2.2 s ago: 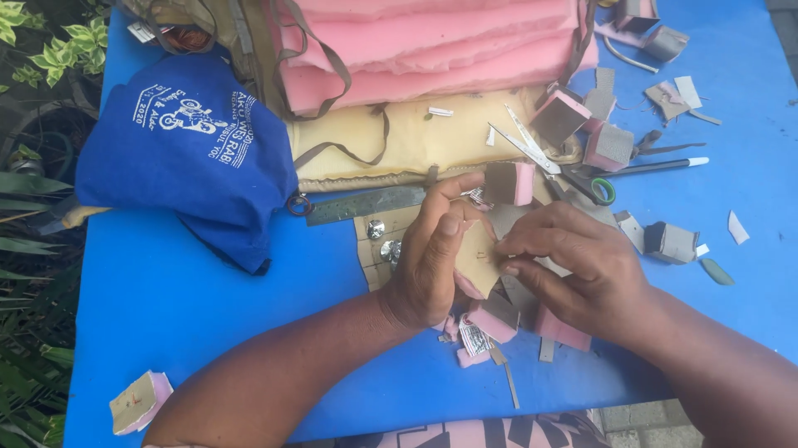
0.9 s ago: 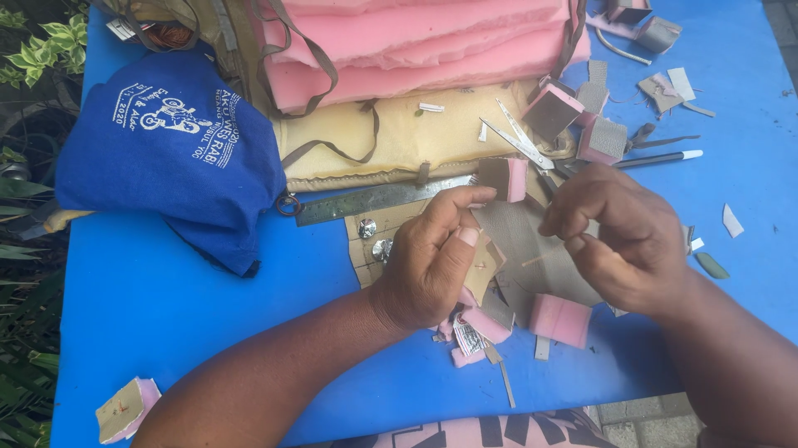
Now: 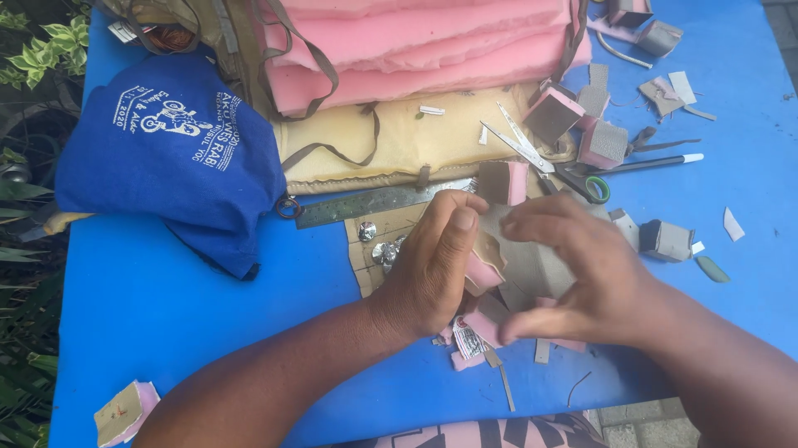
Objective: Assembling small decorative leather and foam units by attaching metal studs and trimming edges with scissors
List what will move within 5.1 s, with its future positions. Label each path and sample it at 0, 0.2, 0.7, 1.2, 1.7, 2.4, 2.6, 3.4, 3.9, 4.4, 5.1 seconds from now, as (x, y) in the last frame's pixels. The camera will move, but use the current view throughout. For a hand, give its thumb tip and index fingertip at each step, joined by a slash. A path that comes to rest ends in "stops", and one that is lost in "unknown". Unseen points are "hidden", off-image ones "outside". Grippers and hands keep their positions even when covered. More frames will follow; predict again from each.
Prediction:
larger tan-backed foam piece: (484, 266) (485, 272) (485, 254) (487, 247) (528, 251) (575, 239) (551, 256) (536, 181) (627, 132) (656, 188) (648, 164)
small tan-backed foam square: hidden (511, 229) (559, 221) hidden hidden (525, 220) (513, 205) (479, 216) (561, 193) (556, 182) (556, 182)
pink foam block with grey backing: (561, 333) (561, 333) (561, 333) (561, 333) (561, 333) (561, 333) (561, 333) (561, 333) (561, 333) (561, 333) (612, 254)
grey-faced foam square: (487, 321) (487, 321) (487, 321) (487, 321) (487, 321) (487, 321) (487, 321) (487, 321) (487, 321) (501, 325) (574, 263)
brown-faced foam cube: (503, 182) (503, 182) (503, 182) (503, 182) (503, 182) (503, 182) (503, 182) (555, 178) (588, 175) (598, 191) (613, 216)
left hand: (461, 212)/(483, 208) (469, 220)/(495, 200) (488, 266)/(462, 243) (476, 256)/(499, 212) (511, 261)/(516, 204) (531, 284)/(516, 192) (521, 254)/(517, 225) (472, 233)/(477, 187) (523, 212)/(536, 193) (491, 344)/(514, 291) (568, 296)/(586, 224)
right hand: (506, 345)/(511, 233) (533, 246)/(519, 210) (567, 232)/(549, 196) (498, 261)/(496, 246) (526, 289)/(510, 227) (584, 227)/(555, 215) (566, 240)/(520, 226) (533, 200)/(537, 162) (611, 174)/(623, 120) (603, 268)/(625, 228) (618, 269)/(622, 245)

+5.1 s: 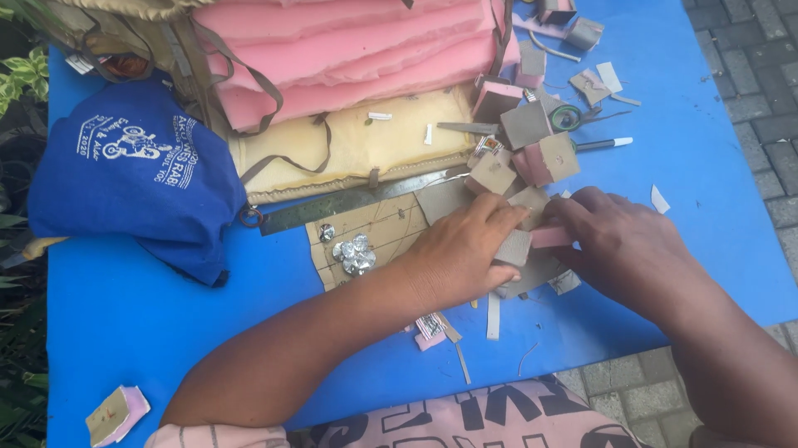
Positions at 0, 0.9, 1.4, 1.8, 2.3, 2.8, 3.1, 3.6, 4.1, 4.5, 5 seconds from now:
green-handled scissors: (499, 129) (499, 129) (499, 129) (499, 129) (499, 129) (492, 123) (493, 125) (496, 186) (453, 219) (440, 219) (463, 191)
printed foil wrapper: (429, 326) (466, 264) (456, 240) (468, 248) (446, 217) (438, 207) (432, 200) (401, 174) (421, 196) (416, 192) (422, 214)
pink foam block with grey backing: (550, 236) hidden hidden hidden (547, 254) stops
grey-faced foam square: (511, 248) hidden hidden hidden (480, 233) stops
left hand: (513, 278)/(522, 212) (450, 262)/(456, 244) (435, 243)/(436, 230) (460, 258)/(461, 240) (441, 237)/(436, 227) (438, 226)/(433, 217) (430, 219)/(429, 203) (390, 186)/(391, 179) (398, 202)/(401, 199) (394, 197)/(394, 207) (411, 206)/(411, 198)
right hand: (557, 249)/(558, 227) (474, 269)/(462, 253) (480, 275)/(464, 239) (474, 249)/(479, 245) (533, 137)/(541, 104) (564, 132)/(563, 112) (574, 161)/(566, 145) (532, 266)/(540, 230) (487, 288)/(528, 253) (474, 285)/(514, 265) (522, 252)/(516, 216)

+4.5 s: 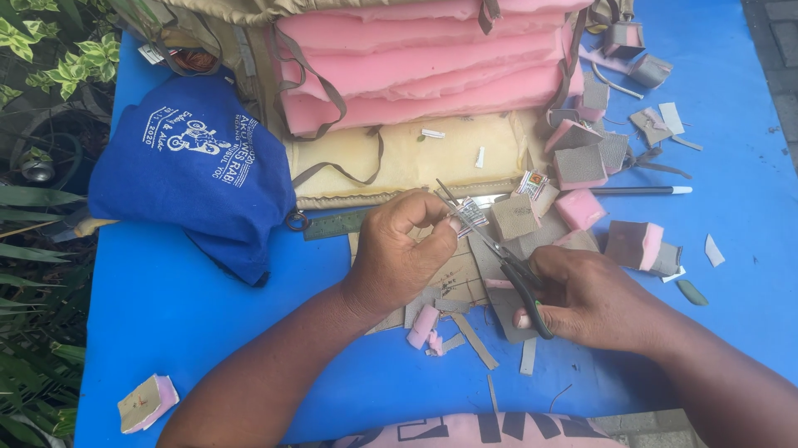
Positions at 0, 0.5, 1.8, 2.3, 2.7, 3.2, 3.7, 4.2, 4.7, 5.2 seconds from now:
green-handled scissors: (503, 253) (527, 227) (556, 314) (530, 294) stops
printed foil wrapper: (468, 217) (476, 241) (517, 278) (613, 237) (604, 285) (566, 269) hidden hidden hidden (667, 205)
pink foam block with grey backing: (595, 294) (595, 294) (595, 294) (595, 294) (595, 298) (531, 292) (472, 251) stops
grey-faced foam square: (566, 283) (566, 283) (566, 283) (566, 283) (566, 283) (549, 308) (539, 323) (588, 268) (543, 239) (543, 239)
brown-faced foam cube: (598, 239) (598, 239) (598, 239) (598, 239) (598, 239) (598, 239) (598, 239) (598, 239) (593, 232) (632, 241)
left hand: (450, 222)/(449, 232) (471, 235)/(474, 227) (502, 278)/(509, 270) (519, 346)/(522, 322) (524, 326)/(532, 307) (535, 335)/(523, 249) (494, 273)/(469, 200) (497, 270)/(481, 211) (492, 270)/(478, 207) (494, 274)/(485, 216)
right hand: (515, 317)/(557, 300) (567, 288)/(563, 250) (517, 294)/(514, 268) (621, 243)/(613, 238) (608, 292)/(613, 290) (544, 282)/(550, 273) (532, 336)/(534, 317) (587, 280)/(605, 266) (596, 253)/(612, 233) (648, 230)/(647, 218)

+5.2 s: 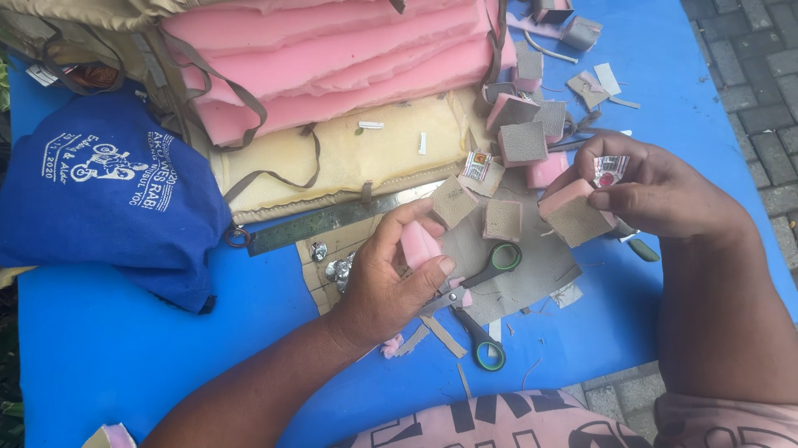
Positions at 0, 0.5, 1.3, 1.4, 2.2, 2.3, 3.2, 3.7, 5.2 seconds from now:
printed foil wrapper: (608, 171) (608, 181) (615, 163) (608, 180) hidden hidden (490, 242) (492, 247) (482, 271)
pink foam block with grey backing: (420, 245) (424, 246) (417, 240) (406, 236) (321, 196) (311, 197) (434, 236) (448, 254) (459, 264)
brown-faced foam cube: (575, 213) (526, 236) (526, 236) (526, 236) (526, 236) (526, 236) hidden hidden hidden
tan-faced foam block: hidden (585, 198) (558, 203) stops
pink foam strip: hidden hidden (370, 348) (370, 348) (361, 345) (363, 355) (477, 137) stops
left hand: (446, 264)/(431, 205) (448, 267)/(437, 208) (440, 258)/(429, 203) (430, 249)/(415, 196) (337, 193)/(316, 141) (321, 192)/(301, 139) (440, 266)/(430, 192) (465, 282)/(443, 223) (463, 274)/(452, 264)
right hand: (594, 197)/(592, 185) (581, 217)/(597, 191) (581, 184)/(604, 167) (566, 192)/(596, 185) (387, 351)/(406, 333) (379, 330)/(393, 336) (492, 253)/(484, 236) (495, 248)/(483, 240) (481, 281)/(493, 265)

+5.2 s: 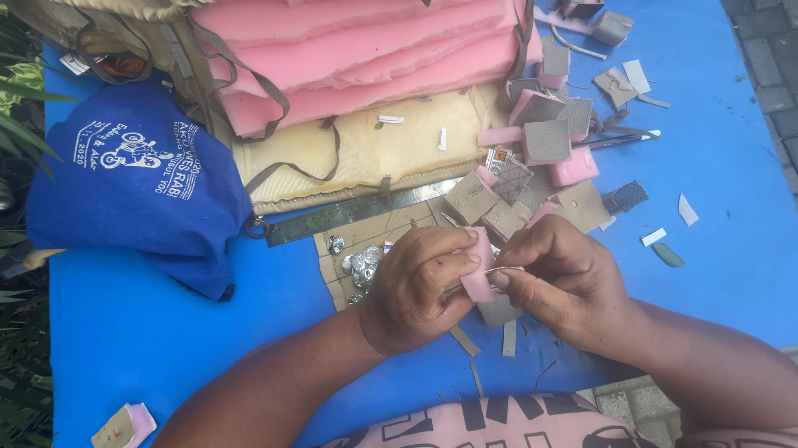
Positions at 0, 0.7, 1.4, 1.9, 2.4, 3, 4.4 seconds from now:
printed foil wrapper: (501, 271) (502, 275) (511, 229) (492, 249) (463, 218) (436, 194) (473, 200)
pink foam block with grey backing: (479, 264) (463, 252) (477, 261) (481, 289) (468, 261) (440, 235) (471, 256)
left hand: (482, 273)/(472, 263) (472, 276)/(445, 243) (474, 278)/(465, 255) (483, 296)/(481, 264) (478, 291)/(449, 242) (454, 262)/(421, 218) (467, 279)/(474, 232)
right hand: (500, 282)/(512, 266) (503, 287)/(508, 274) (515, 244)/(527, 218) (515, 275)/(515, 218) (521, 404)/(503, 219) (557, 389)/(532, 212) (568, 158)/(575, 143)

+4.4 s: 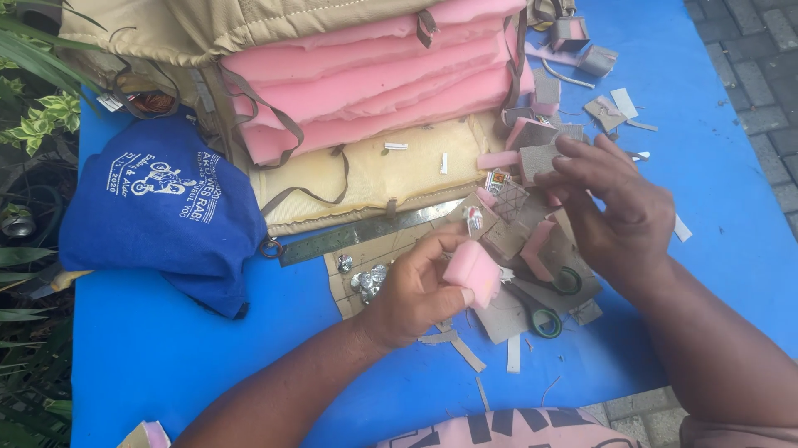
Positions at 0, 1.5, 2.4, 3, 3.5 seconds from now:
pink foam block with grey backing: (473, 273) (486, 259) (473, 251) (471, 253) (438, 238)
left hand: (468, 295)/(475, 250) (468, 274)/(475, 242) (485, 282)/(472, 234) (460, 261)/(465, 245) (429, 237)/(423, 197)
right hand: (560, 180)/(564, 166) (498, 254)/(504, 236) (472, 277)/(467, 225) (480, 282)/(471, 225) (507, 236)/(505, 221)

